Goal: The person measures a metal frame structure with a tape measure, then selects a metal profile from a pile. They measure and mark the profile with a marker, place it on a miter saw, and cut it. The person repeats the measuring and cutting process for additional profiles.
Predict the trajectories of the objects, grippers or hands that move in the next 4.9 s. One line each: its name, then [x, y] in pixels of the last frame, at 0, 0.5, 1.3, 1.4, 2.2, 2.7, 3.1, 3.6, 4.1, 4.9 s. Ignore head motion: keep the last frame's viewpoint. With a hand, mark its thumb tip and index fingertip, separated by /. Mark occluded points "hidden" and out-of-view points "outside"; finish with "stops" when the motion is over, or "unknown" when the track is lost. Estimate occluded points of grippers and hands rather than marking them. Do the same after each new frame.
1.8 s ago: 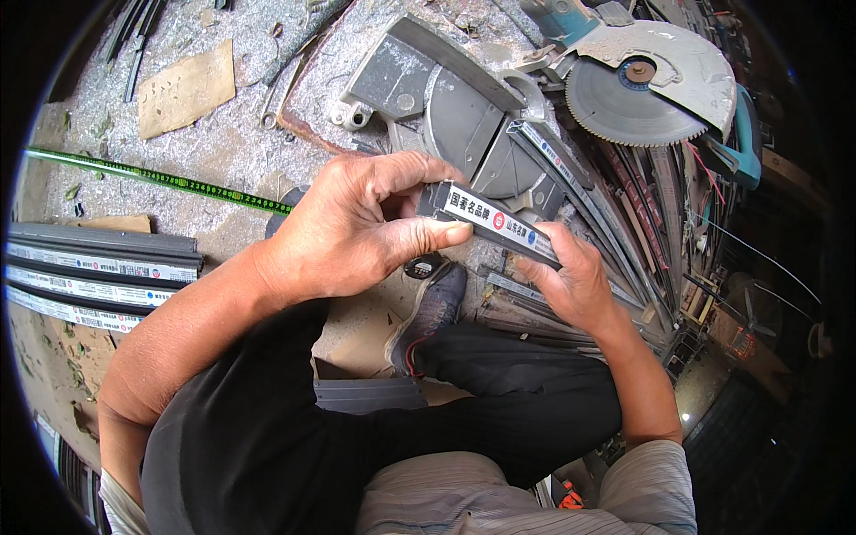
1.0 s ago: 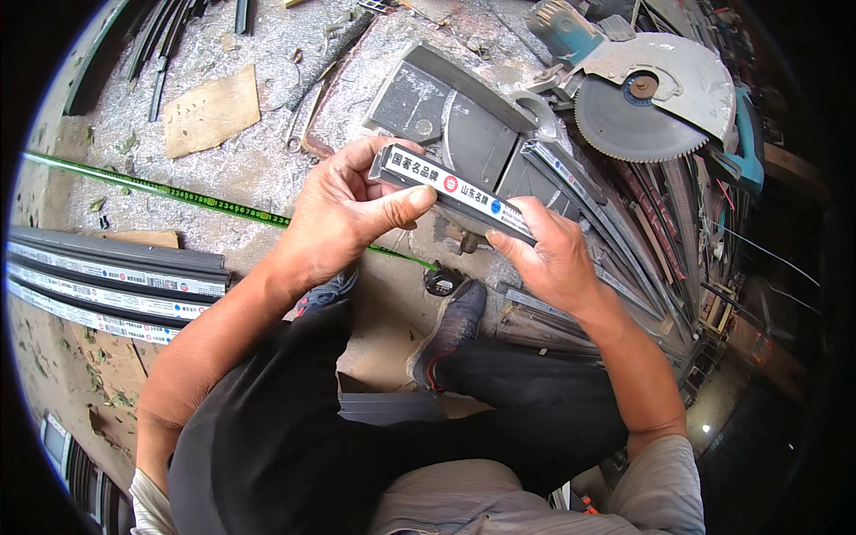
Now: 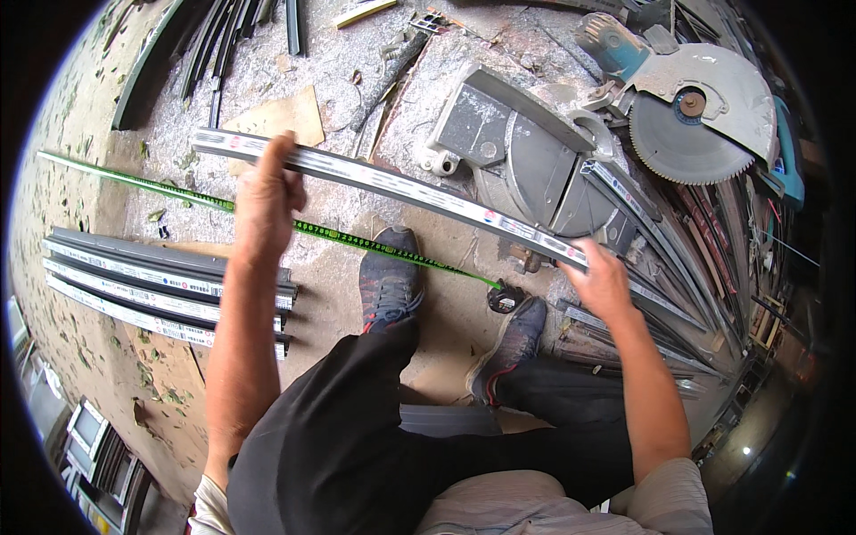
long grey metal profile with white label: [435, 201] [377, 184] [296, 149] [286, 148] [270, 117] [289, 126] [293, 116] [402, 137] [408, 142] [382, 149]
left hand: [287, 133]/[286, 159] [181, 129]/[190, 127] [420, 171]/[422, 206] [401, 162]/[405, 196] [372, 121]/[377, 152] [240, 94]/[245, 116] [266, 88]/[273, 113] [284, 92]/[288, 105] [235, 84]/[236, 97] [236, 82]/[237, 105]
right hand: [566, 266]/[576, 248] [606, 281]/[611, 271] [476, 217]/[487, 203] [495, 222]/[504, 209] [488, 201]/[500, 192] [570, 251]/[581, 244] [524, 223]/[537, 212] [466, 181]/[489, 166] [523, 214]/[542, 192] [496, 310]/[511, 288]

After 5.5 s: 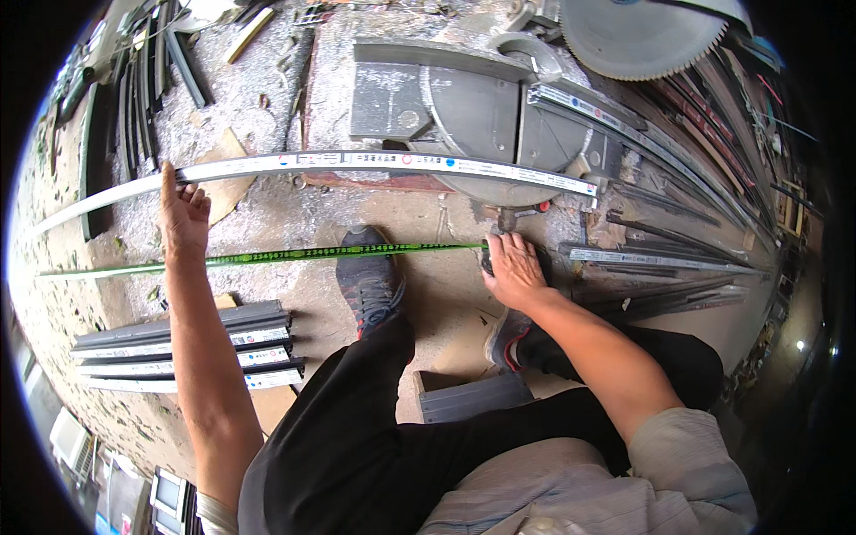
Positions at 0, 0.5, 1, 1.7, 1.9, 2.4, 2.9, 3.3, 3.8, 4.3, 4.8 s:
long grey metal profile with white label: [314, 162] [207, 171] [175, 180] stops
tape measure with green blade and black case: [491, 255] [520, 274] [537, 261] [591, 239] [611, 229] [633, 227] [631, 223] [627, 221] stops
left hand: [168, 163]/[180, 180] [186, 159]/[200, 173] [162, 199]/[178, 208] [138, 261]/[145, 246] [134, 249]/[143, 232] [137, 212]/[149, 196] [149, 199]/[157, 190] [150, 197]/[159, 189] stops
right hand: [487, 273]/[493, 238] [510, 281]/[503, 266] [528, 270]/[523, 258] [583, 243]/[580, 236] [604, 231]/[603, 226] [627, 229]/[629, 224] [626, 224]/[628, 221] [622, 222]/[623, 220] stops

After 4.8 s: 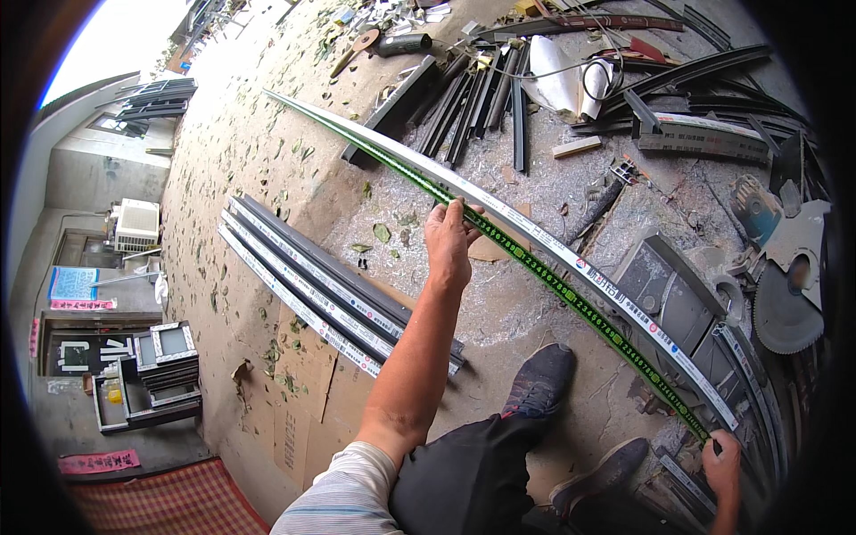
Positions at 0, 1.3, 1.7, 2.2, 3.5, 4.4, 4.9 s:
tape measure with green blade and black case: [716, 445] [718, 449] [722, 441] [722, 424] [710, 405] stops
left hand: [456, 200]/[463, 200] [579, 322]/[625, 275] [576, 290]/[605, 276] [590, 295]/[603, 278] [584, 291]/[598, 277] [600, 323]/[637, 305] [668, 425]/[702, 394]
right hand: [711, 444]/[713, 443] [714, 448]/[715, 445] [718, 441]/[718, 441] [714, 426]/[720, 421] [703, 405]/[711, 412] [699, 401]/[706, 402] [701, 400]/[709, 399]

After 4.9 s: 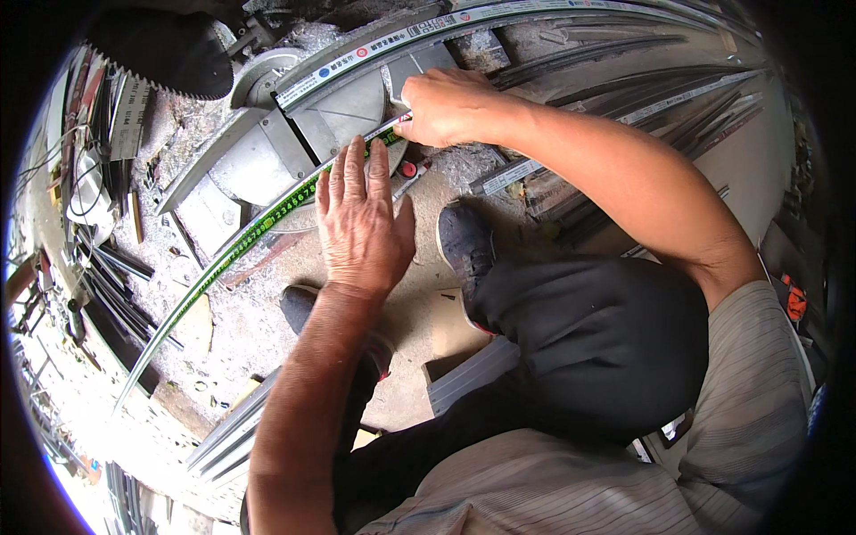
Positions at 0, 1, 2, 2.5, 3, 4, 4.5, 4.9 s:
tape measure with green blade and black case: [415, 118] [421, 109] [419, 113] [418, 115] [418, 113] [459, 91] stops
left hand: [405, 199]/[374, 140] [435, 193]/[396, 131] [439, 180]/[403, 119] unknown
right hand: [399, 132]/[420, 107] [415, 124]/[425, 115] [422, 114]/[435, 114] [415, 115]/[428, 114] [419, 111]/[431, 113] [434, 200]/[441, 193] [393, 170]/[384, 137] [445, 175]/[456, 178]

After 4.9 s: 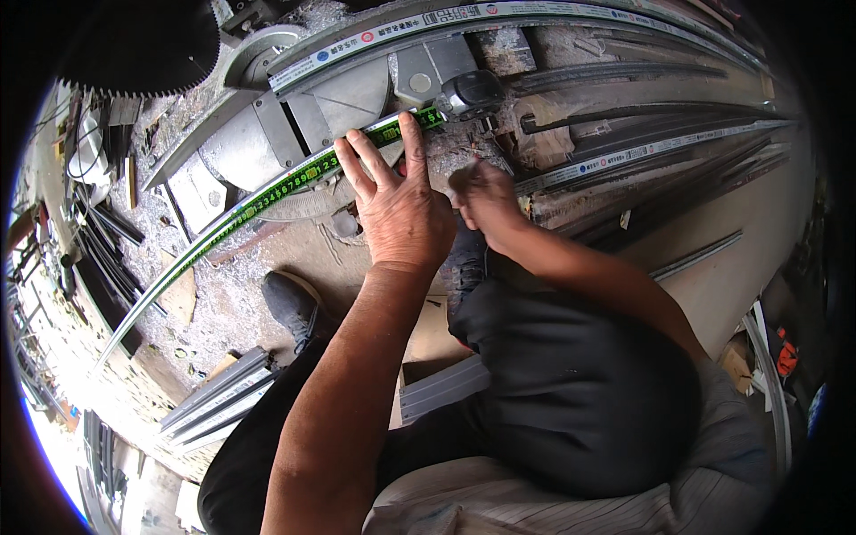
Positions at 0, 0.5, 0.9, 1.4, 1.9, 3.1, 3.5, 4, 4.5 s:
white marker with red end: hidden [477, 145] [479, 166] [476, 169] [510, 117] [420, 88] stops
left hand: [426, 193]/[404, 116] [433, 187]/[407, 115] [446, 182]/[406, 115] [442, 184]/[409, 116] stops
right hand: [447, 178]/[458, 183] [463, 146]/[470, 140] [458, 172]/[464, 163] [450, 185]/[451, 176] [477, 113]/[493, 131] [402, 109]/[402, 96] stops

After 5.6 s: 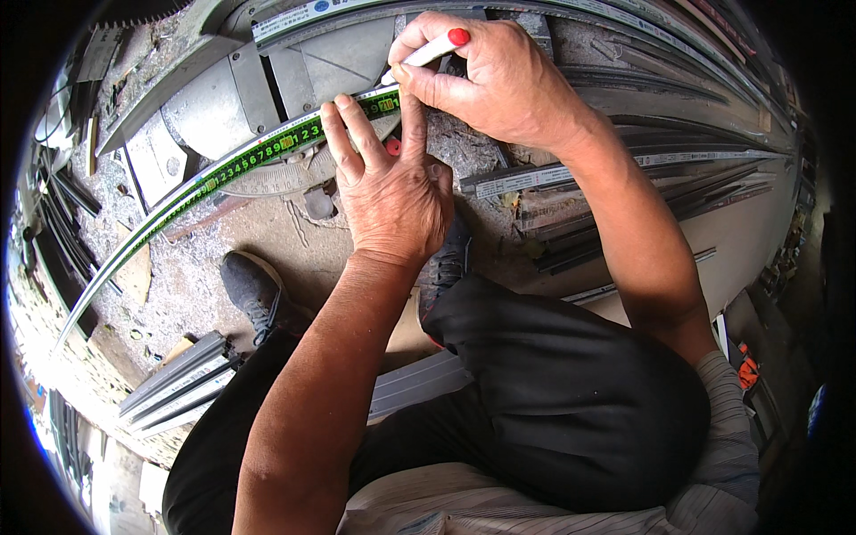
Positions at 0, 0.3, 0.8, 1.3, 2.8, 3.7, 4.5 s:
tape measure with green blade and black case: [487, 69] [487, 69] [487, 69] [487, 69] [452, 79] [430, 85] [440, 86]
white marker with red end: [425, 55] [447, 46] [519, 148] [474, 163] [432, 158] stops
left hand: [430, 166]/[412, 88] [430, 165]/[413, 88] [433, 166]/[411, 88] [442, 165]/[408, 88] [421, 174]/[404, 86] [162, 201]/[159, 196] [171, 195]/[169, 201]
right hand: [402, 74]/[401, 59] [430, 55]/[432, 42] [484, 158]/[489, 144] [445, 171]/[459, 163] [439, 94]/[453, 70] [423, 84]/[432, 79] [436, 96]/[455, 91]

